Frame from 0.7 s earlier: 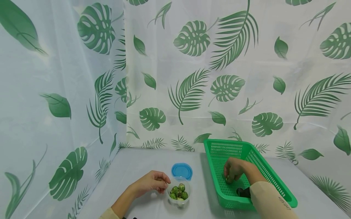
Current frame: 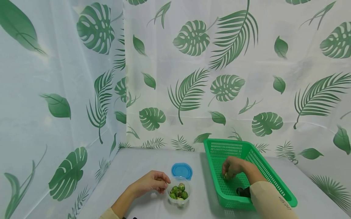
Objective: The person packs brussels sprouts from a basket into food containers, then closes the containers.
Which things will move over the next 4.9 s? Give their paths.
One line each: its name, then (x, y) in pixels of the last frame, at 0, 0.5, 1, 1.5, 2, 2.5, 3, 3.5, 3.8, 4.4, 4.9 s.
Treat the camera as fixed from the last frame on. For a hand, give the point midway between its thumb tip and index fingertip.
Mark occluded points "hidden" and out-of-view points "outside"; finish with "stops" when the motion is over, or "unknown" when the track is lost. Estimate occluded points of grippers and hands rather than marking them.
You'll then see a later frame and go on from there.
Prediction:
green brussels sprout: (226, 177) (225, 175) (224, 171) (223, 162) (221, 156) (220, 151) (217, 146) (211, 142) (206, 140) (198, 140) (192, 143)
right hand: (232, 176) (231, 173) (229, 171) (226, 162) (225, 154) (225, 149) (222, 145) (216, 141) (211, 140) (204, 140) (199, 144)

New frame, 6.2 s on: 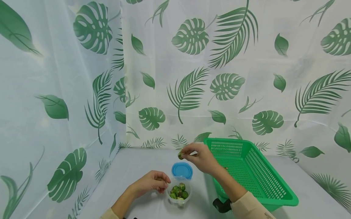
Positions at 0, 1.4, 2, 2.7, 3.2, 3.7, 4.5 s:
green brussels sprout: (180, 156) (177, 177) (175, 184) (173, 188) stops
left hand: (175, 183) (175, 183) (175, 183) (175, 183) (175, 184) (175, 183) (173, 169)
right hand: (187, 155) (184, 174) (183, 182) (181, 186) (180, 186) (180, 184) (183, 158)

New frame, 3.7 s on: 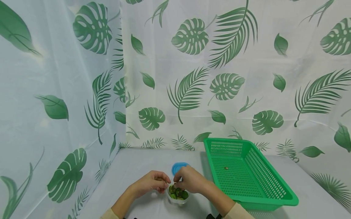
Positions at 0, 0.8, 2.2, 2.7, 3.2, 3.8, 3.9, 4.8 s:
blue plastic container lid: (182, 168) (182, 168) (181, 169) (181, 169) (179, 164) (178, 160) (178, 160) (178, 169)
left hand: (175, 183) (173, 169) (180, 167) (181, 167) (180, 160) (179, 158) (178, 158) (180, 168)
right hand: (180, 184) (183, 158) (192, 168) (193, 167) (191, 162) (189, 159) (189, 159) (185, 166)

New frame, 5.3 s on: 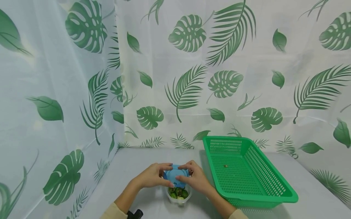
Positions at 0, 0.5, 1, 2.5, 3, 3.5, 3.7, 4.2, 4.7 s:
blue plastic container lid: (176, 176) (177, 180) (177, 186) (178, 189) stops
left hand: (179, 174) (180, 178) (180, 184) (179, 187) stops
right hand: (183, 171) (183, 176) (183, 180) (183, 183) (183, 183) (183, 182) (183, 182) (183, 187) (184, 189)

